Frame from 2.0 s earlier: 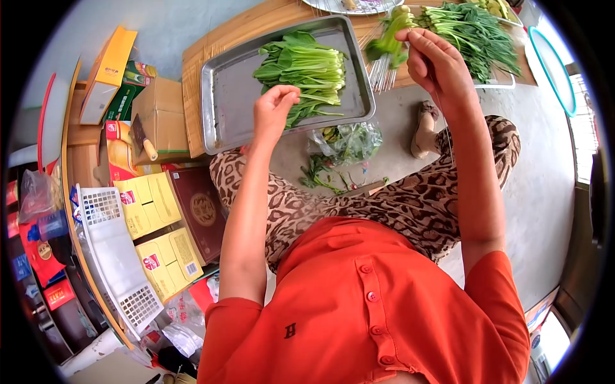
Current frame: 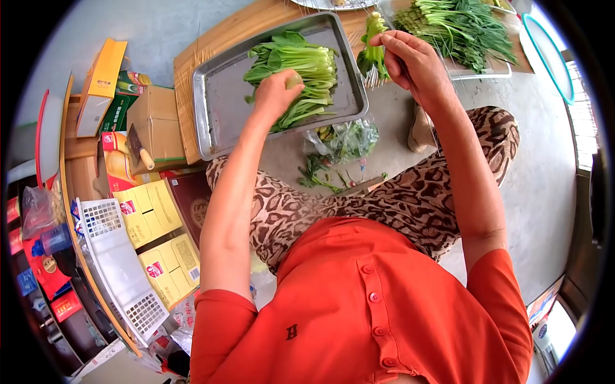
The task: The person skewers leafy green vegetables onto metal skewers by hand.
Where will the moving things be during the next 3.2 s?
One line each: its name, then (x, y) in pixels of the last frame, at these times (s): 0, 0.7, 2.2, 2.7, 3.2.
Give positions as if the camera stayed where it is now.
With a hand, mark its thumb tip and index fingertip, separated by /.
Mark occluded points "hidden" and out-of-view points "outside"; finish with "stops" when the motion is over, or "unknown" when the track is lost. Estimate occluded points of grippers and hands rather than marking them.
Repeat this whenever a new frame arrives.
metal skewer threaded with leafy greens: (373, 48) (373, 51) (298, 120) stops
small bunch of bok choy stalks: hidden (293, 110) (259, 117) stops
left hand: (303, 88)/(297, 84) (314, 109)/(308, 101) (246, 95)/(250, 87) (246, 96)/(253, 88) (251, 97)/(257, 88)
right hand: (387, 37)/(372, 45) (386, 39)/(371, 47) (310, 120)/(309, 136) stops

